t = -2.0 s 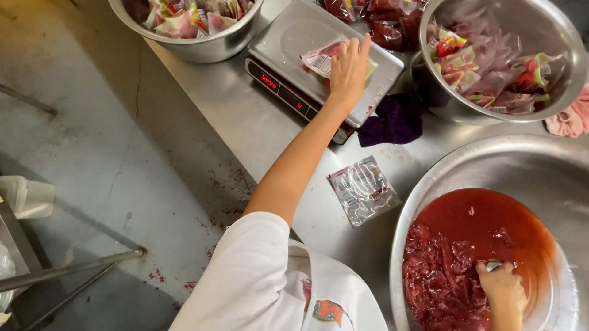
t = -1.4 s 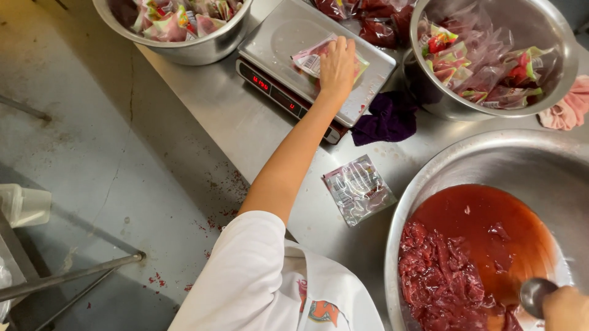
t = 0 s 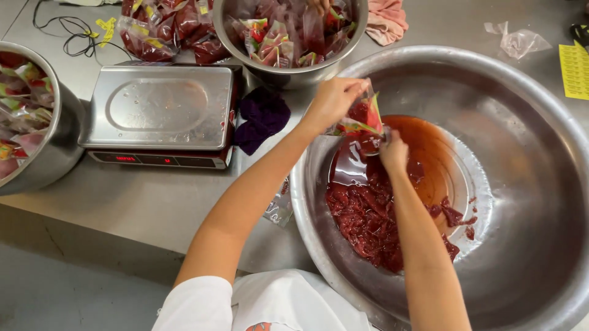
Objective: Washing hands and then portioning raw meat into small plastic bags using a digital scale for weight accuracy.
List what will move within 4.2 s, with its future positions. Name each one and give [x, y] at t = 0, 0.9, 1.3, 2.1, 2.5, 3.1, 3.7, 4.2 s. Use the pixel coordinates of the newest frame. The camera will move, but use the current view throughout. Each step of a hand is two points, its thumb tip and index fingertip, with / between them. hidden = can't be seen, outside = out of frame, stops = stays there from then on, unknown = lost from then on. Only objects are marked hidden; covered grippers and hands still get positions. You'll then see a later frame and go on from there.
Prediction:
printed plastic pouch: [359, 112] [369, 142] [358, 140] [360, 139] [367, 147] [305, 118] [164, 102] [168, 101]
small metal cup: [375, 141] [405, 114] [403, 118] [390, 110] [388, 145] [385, 190] stops
left hand: [365, 85]/[369, 85] [371, 123]/[369, 133] [359, 121]/[358, 134] [358, 122]/[356, 136] [371, 126]/[367, 142] [303, 86]/[311, 98] [152, 75]/[162, 89] [148, 79]/[156, 86]
right hand: [384, 143]/[388, 137] [425, 115]/[425, 105] [416, 124]/[420, 113] [408, 118]/[407, 109] [393, 168]/[390, 144] [328, 135]/[328, 129] [183, 104]/[175, 86] [173, 106]/[185, 69]

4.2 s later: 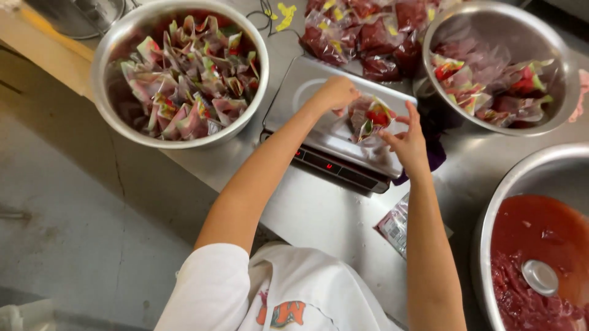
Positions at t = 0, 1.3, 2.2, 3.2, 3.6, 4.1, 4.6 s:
printed plastic pouch: [370, 120] [548, 78] [510, 90] hidden hidden hidden hidden
printed plastic pouch: [398, 227] [398, 227] [398, 227] [410, 229] [415, 142] [375, 67] [369, 69]
left hand: [358, 92]/[353, 98] [483, 69]/[490, 65] [495, 83]/[505, 78] [396, 235]/[400, 230] [420, 156]/[416, 154] [385, 90]/[385, 85] [380, 71]/[387, 54]
right hand: [382, 129]/[411, 99] [560, 69]/[559, 61] [508, 88]/[509, 77] [429, 247]/[430, 246] [420, 168]/[419, 166] [385, 98]/[391, 96] [396, 92]/[404, 81]

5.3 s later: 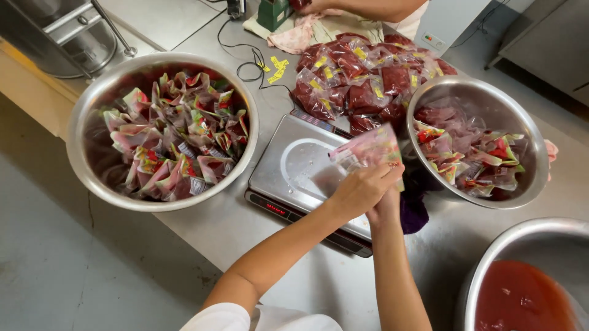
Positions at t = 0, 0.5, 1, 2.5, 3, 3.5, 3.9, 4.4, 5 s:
printed plastic pouch: [370, 156] [376, 164] [402, 186] [358, 195] [501, 271] [533, 294] [504, 279] [499, 286] [518, 298]
handful of raw red meat: hidden hidden hidden hidden hidden hidden [507, 306] outside [523, 282]
left hand: [387, 173]/[398, 173] [395, 195]/[412, 191] [388, 187]/[402, 175] [349, 196]/[361, 180] [505, 254]/[526, 248] [548, 279]/[554, 276] [520, 267]/[519, 264] [525, 272]/[521, 276] [547, 286]/[537, 290]
right hand: [367, 162]/[367, 152] [374, 165]/[375, 148] [500, 285]/[486, 262] unknown

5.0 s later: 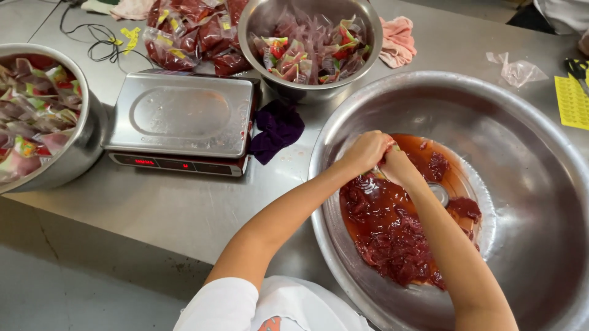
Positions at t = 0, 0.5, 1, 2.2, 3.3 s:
printed plastic pouch: [379, 165] [349, 108] [201, 114] [206, 117] [356, 120]
left hand: [390, 143]/[388, 151] [334, 84]/[347, 92] [240, 99]/[226, 81] [233, 100]/[235, 87] [366, 91]/[364, 97]
right hand: [382, 160]/[384, 161] [414, 128]/[404, 118] [379, 193]/[376, 185] [368, 204]/[365, 205] [456, 198]/[461, 199]

